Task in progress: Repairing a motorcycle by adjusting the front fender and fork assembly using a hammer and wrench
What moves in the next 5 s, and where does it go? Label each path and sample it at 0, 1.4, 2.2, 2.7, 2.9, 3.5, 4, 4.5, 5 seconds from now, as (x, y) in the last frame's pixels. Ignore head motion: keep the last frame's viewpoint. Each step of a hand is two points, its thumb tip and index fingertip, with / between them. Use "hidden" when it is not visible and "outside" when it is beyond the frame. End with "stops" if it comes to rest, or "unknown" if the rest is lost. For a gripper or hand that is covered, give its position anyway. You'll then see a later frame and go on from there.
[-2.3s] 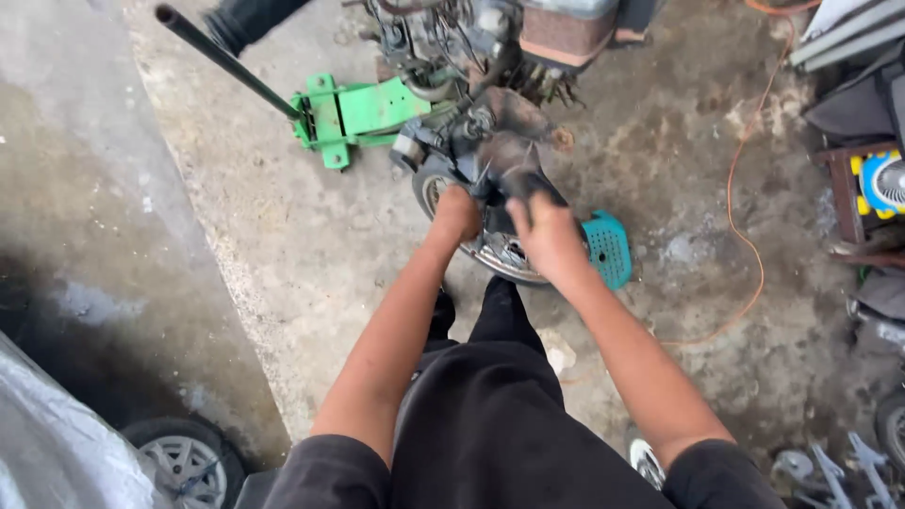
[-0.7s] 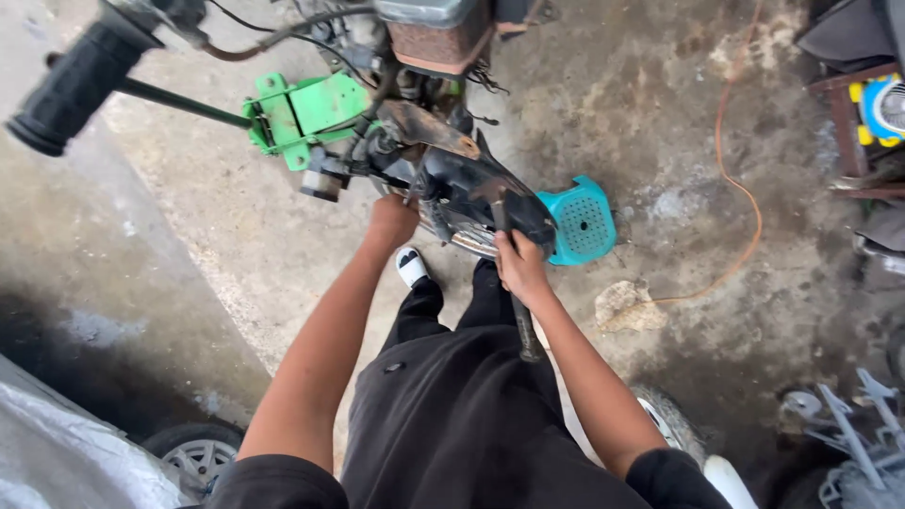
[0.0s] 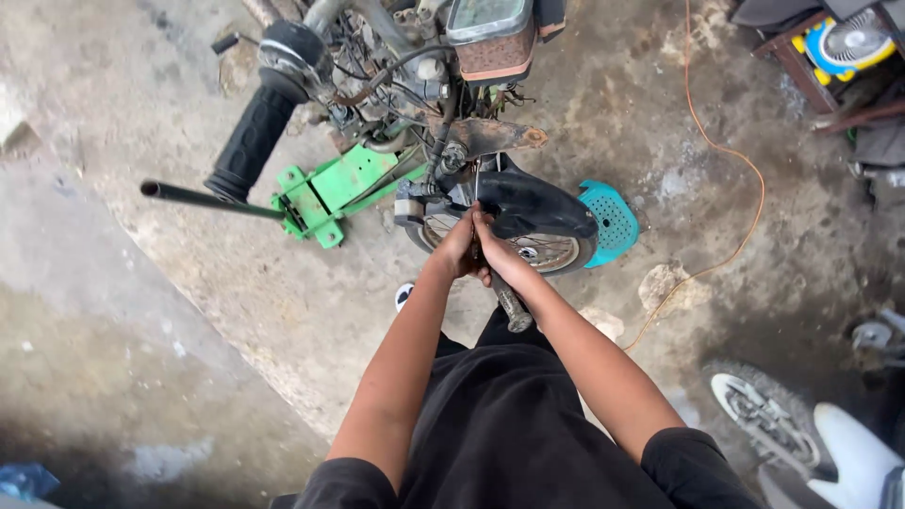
claw hammer: (495, 280) (420, 290) (405, 285) (413, 288) (419, 288) (422, 286) (443, 288) (447, 290) (456, 279)
silver combination wrench: (477, 195) (470, 203) (473, 201) (472, 205) (471, 205) (466, 204) (470, 212) (467, 223) (474, 216)
left hand: (479, 203)/(490, 224) (439, 247)/(438, 254) (422, 244)/(420, 249) (433, 244)/(429, 249) (439, 247)/(435, 253) (440, 241)/(438, 254) (497, 226)/(480, 232) (497, 234)/(475, 242) (493, 231)/(468, 236)
right hand: (473, 215)/(472, 246) (448, 217)/(461, 235) (472, 211)/(471, 222) (464, 216)/(465, 229) (460, 215)/(465, 224) (444, 216)/(463, 221) (457, 226)/(467, 232) (459, 235)/(466, 242) (466, 231)/(468, 239)

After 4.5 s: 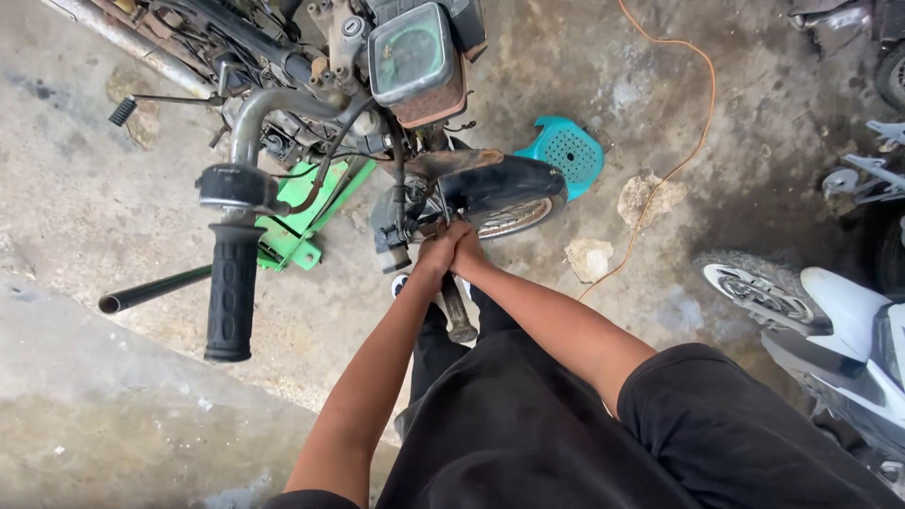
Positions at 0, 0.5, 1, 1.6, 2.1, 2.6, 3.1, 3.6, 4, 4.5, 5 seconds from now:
claw hammer: (447, 286) (452, 270) (454, 276) (459, 289) (417, 317) (422, 298) (433, 287) (431, 277) (436, 267) (431, 270) (430, 275)
silver combination wrench: (445, 212) (449, 202) (451, 201) (453, 213) (450, 179) (461, 186) (446, 188) stops
left hand: (479, 219)/(458, 227) (474, 216)/(449, 221) (472, 216)/(460, 229) (470, 224)/(458, 237) (414, 276)/(410, 281) (423, 253)/(423, 261) (433, 239)/(438, 249) (428, 229)/(437, 240) (437, 208)/(447, 221) (431, 217)/(439, 230) (429, 221)/(438, 236)
right hand: (441, 225)/(449, 228) (446, 219)/(451, 223) (448, 222)/(448, 229) (457, 219)/(453, 228) (452, 194)/(461, 216) (470, 198)/(462, 226) (450, 199)/(442, 226) (437, 184)/(438, 213) (447, 194)/(443, 217) (447, 200)/(448, 218) (436, 203)/(438, 217)

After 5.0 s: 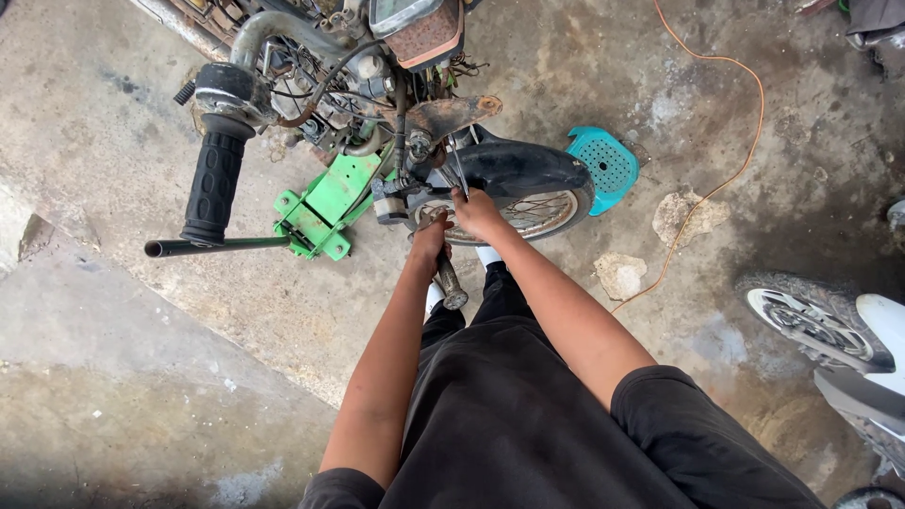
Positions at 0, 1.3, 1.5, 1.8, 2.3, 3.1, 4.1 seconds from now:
claw hammer: (443, 262) (445, 259) (456, 264) (457, 320) (424, 284) (453, 254) (448, 258)
silver combination wrench: (462, 175) (451, 176) (465, 193) (502, 215) (469, 182) (461, 173) (451, 182)
left hand: (444, 208)/(454, 225) (465, 185)/(462, 210) (482, 221)/(471, 237) (474, 277)/(463, 277) (415, 227)/(416, 233) (446, 192)/(458, 212) (455, 194)/(456, 221)
right hand: (453, 190)/(454, 207) (445, 224)/(459, 240) (475, 243)/(485, 260) (497, 217)/(502, 244) (463, 192)/(472, 213) (453, 194)/(464, 208) (442, 203)/(450, 211)

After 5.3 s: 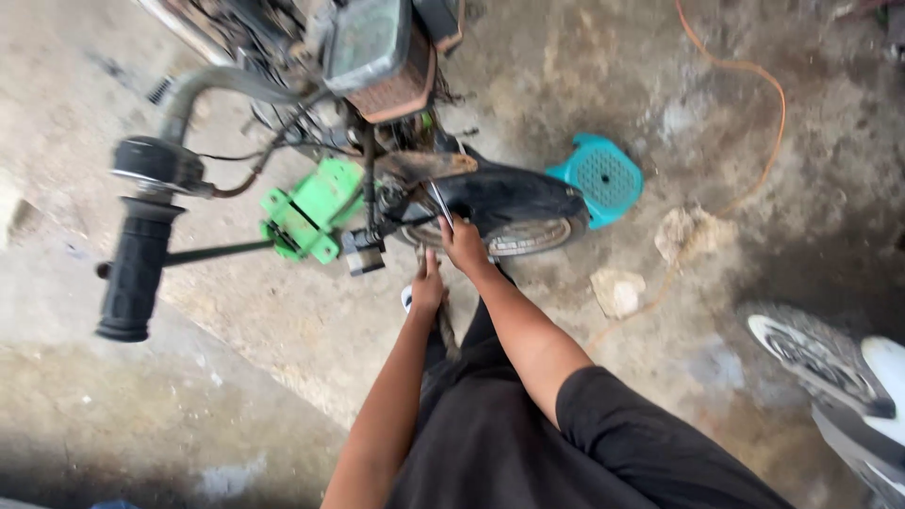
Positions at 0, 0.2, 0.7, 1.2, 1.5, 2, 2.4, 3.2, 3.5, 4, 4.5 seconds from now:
claw hammer: (438, 304) (385, 317) (352, 285) (333, 289) (399, 303) (573, 283) (616, 217) (637, 73) outside outside outside
silver combination wrench: (444, 211) (442, 199) (458, 199) (463, 214) (491, 212) (617, 214) (652, 144) (533, 84) (476, 128) (436, 170) (472, 123)
left hand: (429, 246)/(438, 258) (385, 270)/(391, 272) (351, 253)/(354, 253) (322, 250)/(328, 245) (378, 268)/(387, 261) (557, 251)/(552, 247) (603, 182)/(590, 171) (532, 81)/(530, 87) (490, 135)/(490, 143) (445, 161)/(439, 163) (470, 124)/(459, 126)
right hand: (439, 213)/(444, 218) (441, 206)/(443, 219) (443, 198)/(444, 225) (447, 215)/(452, 242) (489, 218)/(480, 241) (641, 234)/(623, 214) (651, 150)/(636, 155) (559, 88)/(577, 78) (594, 18)/(597, 31) outside outside

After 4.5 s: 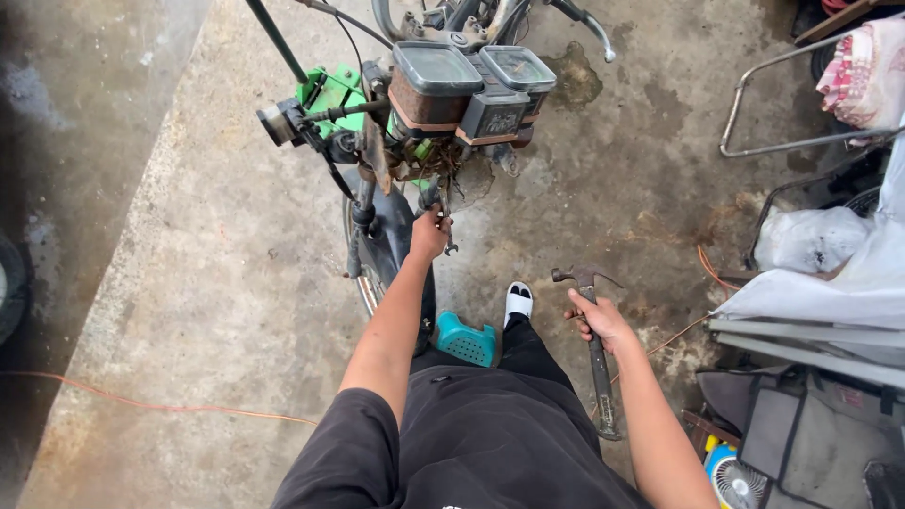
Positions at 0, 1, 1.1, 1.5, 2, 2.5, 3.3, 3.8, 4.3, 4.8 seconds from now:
claw hammer: (597, 351) (636, 337) (634, 336) (619, 329) (663, 329) (717, 312) (692, 295) (691, 296) (695, 297) (684, 253)
silver combination wrench: (447, 219) (472, 210) (471, 216) (460, 213) (466, 208) (478, 193) (477, 195) (476, 197) (462, 203) (443, 208)
left hand: (445, 217)/(441, 209) (467, 204)/(469, 201) (467, 206)/(471, 203) (458, 220)/(463, 219) (463, 205)/(461, 198) (462, 190)/(465, 177) (458, 179)/(455, 173) (473, 182)/(461, 182) (457, 192)/(452, 190) (458, 191)/(452, 190)
right hand: (567, 289)/(577, 312) (597, 282)/(610, 302) (596, 280)/(609, 300) (588, 274)/(598, 294) (625, 274)/(636, 296) (682, 261)/(694, 280) (649, 241)/(661, 263) (652, 244)/(663, 266) (656, 246)/(667, 268) (631, 216)/(648, 234)

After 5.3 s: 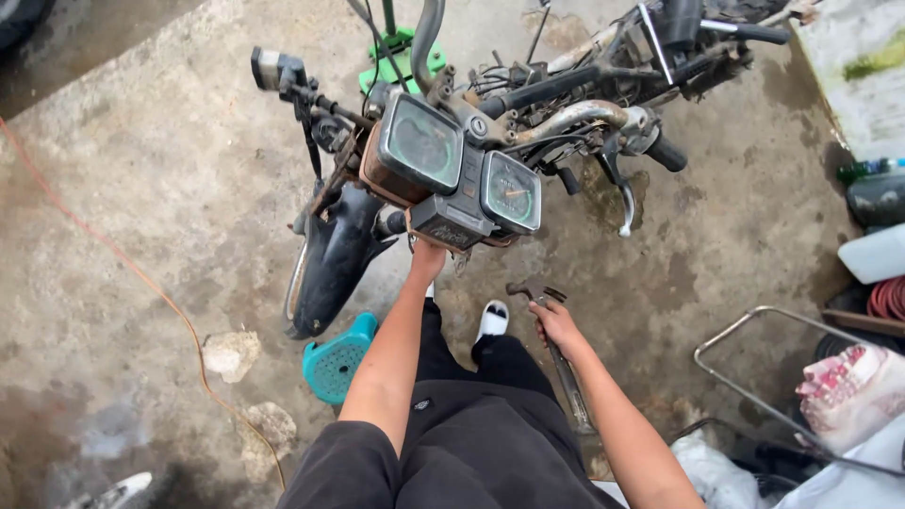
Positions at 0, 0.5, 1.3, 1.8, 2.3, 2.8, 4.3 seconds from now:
claw hammer: (560, 356) (545, 305) (491, 280) (483, 289) (488, 287) (501, 276) (501, 274)
silver combination wrench: (422, 238) (435, 243) (442, 236) (442, 240) (443, 228) (485, 241) (459, 225)
left hand: (444, 238)/(445, 229) (430, 228)/(433, 236) (445, 230)/(446, 240) (448, 229)/(438, 246) (449, 221)/(439, 234) (488, 237)/(492, 233) (436, 215)/(460, 222)
right hand: (530, 306)/(531, 315) (500, 289)/(507, 288) (458, 271)/(452, 261) (454, 281)/(447, 272) (461, 281)/(455, 273) (473, 272)/(469, 265) (476, 256)/(471, 255)

